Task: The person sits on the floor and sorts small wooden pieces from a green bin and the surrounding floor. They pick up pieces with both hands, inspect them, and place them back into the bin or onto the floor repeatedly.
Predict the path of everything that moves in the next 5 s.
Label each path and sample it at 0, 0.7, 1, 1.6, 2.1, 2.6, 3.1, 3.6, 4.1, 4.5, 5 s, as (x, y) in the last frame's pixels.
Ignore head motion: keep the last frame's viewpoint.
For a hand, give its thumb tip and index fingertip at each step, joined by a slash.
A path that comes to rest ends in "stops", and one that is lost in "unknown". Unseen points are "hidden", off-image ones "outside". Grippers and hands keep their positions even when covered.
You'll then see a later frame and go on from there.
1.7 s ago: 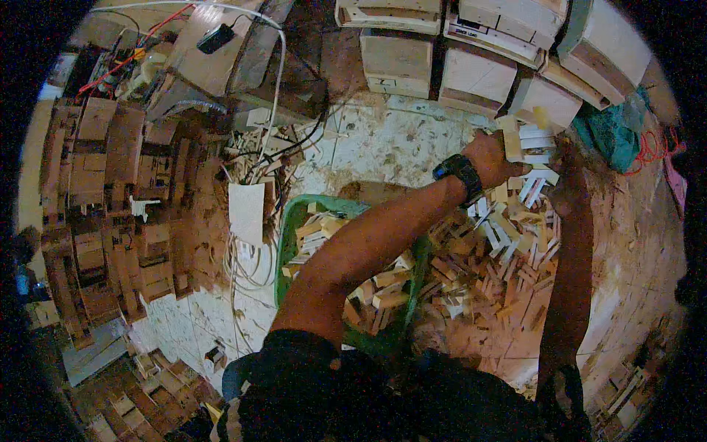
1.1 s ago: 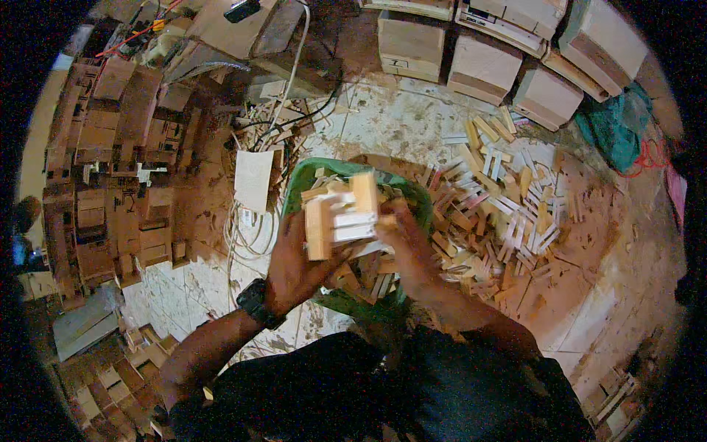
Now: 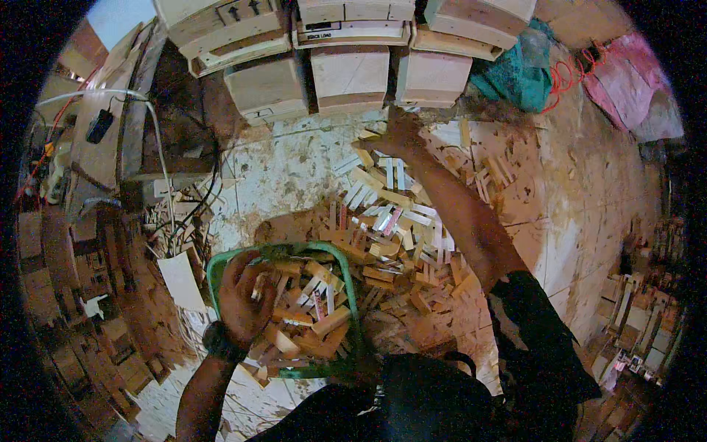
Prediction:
handful of wooden blocks with white strips: (384, 135) (392, 130) (311, 281) (290, 320) hidden hidden hidden hidden hidden hidden hidden
large bunch of wooden blocks with white strips: hidden hidden hidden hidden hidden (415, 227) (439, 226) (442, 222) (445, 224) (452, 238) (434, 279)
left hand: (265, 280)/(264, 269) (266, 238)/(261, 228) (218, 270)/(216, 264) (291, 334)/(259, 283) (316, 303)/(300, 255) (363, 230)/(354, 206) (380, 225)/(363, 203) (417, 220)/(399, 189) (439, 230)/(426, 208) (451, 230)/(438, 208) (448, 287)/(410, 251)
right hand: (365, 150)/(392, 102) (372, 146)/(402, 116) (322, 293)/(297, 219) (309, 347)/(284, 310) (408, 231)/(393, 190) (429, 212)/(406, 195) (501, 217)/(495, 206) (472, 191)/(482, 185) (454, 210)/(447, 201) (476, 220)/(466, 205) (474, 199)/(446, 193)

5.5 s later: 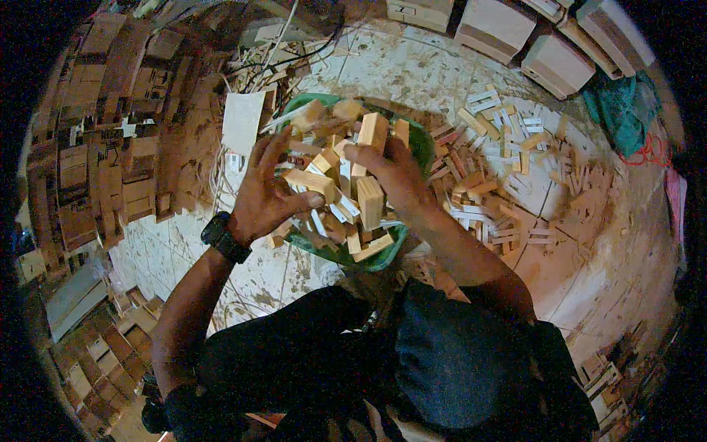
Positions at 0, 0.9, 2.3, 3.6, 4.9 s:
large bunch of wooden blocks with white strips: (340, 177) (327, 151) hidden hidden hidden
wooden block with white strips: hidden hidden (308, 144) (305, 113) (317, 111)
left hand: (319, 196)/(295, 135) (324, 80)/(325, 60) (285, 233)/(265, 199) (332, 283)/(335, 260) (252, 224)/(259, 216)
right hand: (353, 151)/(352, 145) (321, 165)/(332, 122) (323, 147)/(305, 106) (316, 108)/(319, 89) (324, 102)/(336, 86)

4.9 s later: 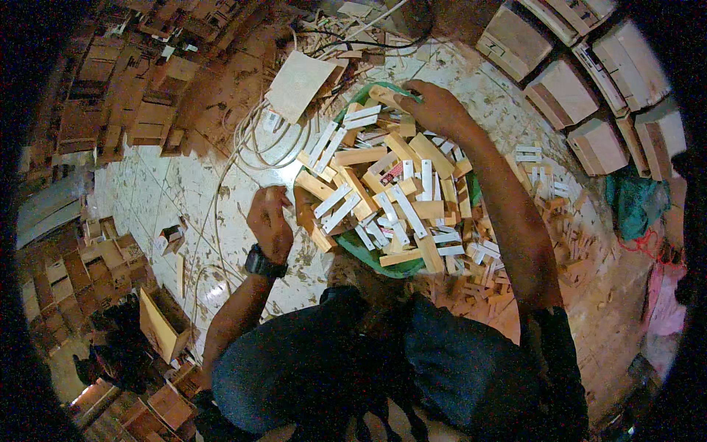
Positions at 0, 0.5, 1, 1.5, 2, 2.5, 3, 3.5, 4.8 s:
wooden block with white strips: (381, 102) (378, 104) (374, 106) (382, 101) (327, 88) (316, 111) (319, 122) (321, 121) (348, 108)
left hand: (277, 188)/(284, 183) (273, 136)/(268, 125) (322, 143)/(317, 118) (340, 138)/(328, 100) (324, 90)/(327, 82) (306, 120)/(308, 114) (310, 141)/(307, 117) (322, 139)/(316, 121) (357, 223)/(350, 153)
right hand: (395, 96)/(407, 86) (398, 100)/(411, 93) (391, 105)/(395, 92) (391, 112)/(395, 93) (358, 94)/(358, 75) (334, 114)/(317, 112) (346, 123)/(326, 115) (339, 122)/(318, 113) (398, 231)/(387, 187)

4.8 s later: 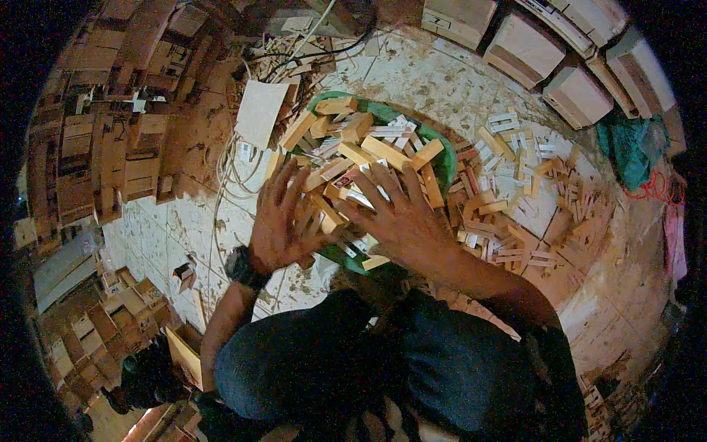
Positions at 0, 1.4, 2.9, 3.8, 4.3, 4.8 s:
wooden block with white strips: (323, 206) (323, 206) (323, 206) (292, 198) (272, 184) (280, 152)
left hand: (332, 234)/(307, 170) (326, 250)/(273, 212) (277, 232)/(260, 203) (277, 215)/(270, 195) (258, 199)/(265, 187) (263, 169)/(273, 161)
right hand: (372, 234)/(348, 195) (398, 85)/(390, 65) (312, 116)/(295, 101) (314, 119)/(302, 116) (312, 120)/(303, 114) (311, 139)/(301, 116)

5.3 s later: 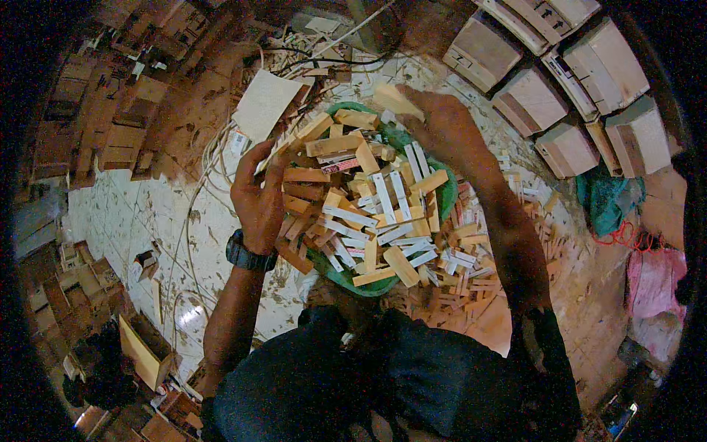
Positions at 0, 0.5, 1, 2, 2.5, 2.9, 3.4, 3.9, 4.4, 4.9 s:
wooden block with white strips: (398, 103) (384, 129) (392, 141) (392, 141) (392, 141) (392, 141) (392, 141) (392, 141) hidden hidden
wooden block with white strips: (397, 211) (397, 211) (397, 211) (347, 214) (275, 209) (266, 210) stops
wooden block with white strips: (356, 118) (356, 118) (356, 118) (356, 118) (356, 118) (356, 118) (356, 118) (356, 118) (338, 91) (333, 98)
left hand: (281, 157)/(275, 144) (274, 185)/(272, 170) (274, 195)/(272, 176) (302, 263)/(284, 235) (304, 258)/(267, 226) (302, 257)/(269, 226) (294, 250)/(262, 219) (291, 245)/(260, 214) (287, 245)/(255, 215) (286, 242)/(256, 213)
right hand: (399, 117)/(398, 85) (399, 150)/(395, 118) (412, 157)/(411, 126) (369, 231)/(359, 200) (279, 220)/(283, 202) (281, 228)/(283, 211) (293, 213)/(287, 185) (341, 229)/(324, 201) (347, 108)/(351, 89) (351, 116)/(348, 104)

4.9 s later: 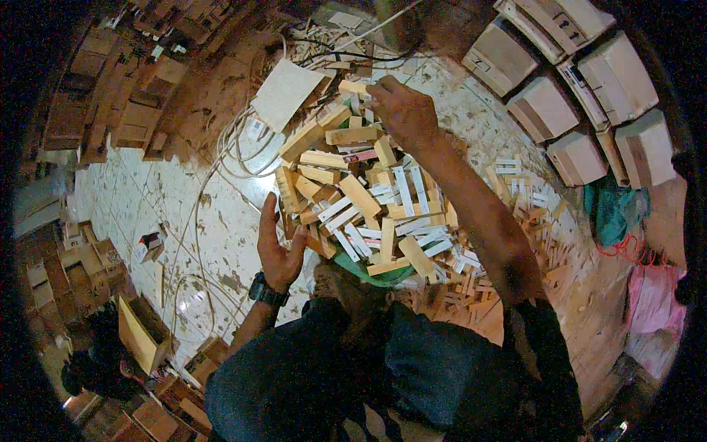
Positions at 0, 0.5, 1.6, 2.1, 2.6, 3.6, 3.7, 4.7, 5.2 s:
wooden block with white strips: (356, 90) (348, 104) (354, 103) (354, 103) (354, 103) hidden hidden hidden hidden
wooden block with white strips: hidden hidden (412, 112) (380, 120) (386, 133) hidden hidden hidden hidden
left hand: (300, 228)/(272, 196) (301, 218)/(273, 186) (287, 212)/(263, 185) (284, 212)/(259, 185) (277, 204)/(255, 174) (369, 126)/(385, 102) (366, 125)/(384, 101) (362, 104)/(366, 86) (351, 85)/(355, 62)
right hand: (373, 108)/(371, 95) (366, 117)/(355, 103) (420, 116)/(421, 94) (394, 137)/(390, 118) (394, 147)/(399, 111) (416, 235)/(421, 207) (414, 234)/(419, 209) (323, 194)/(327, 141) (392, 189)/(409, 158)

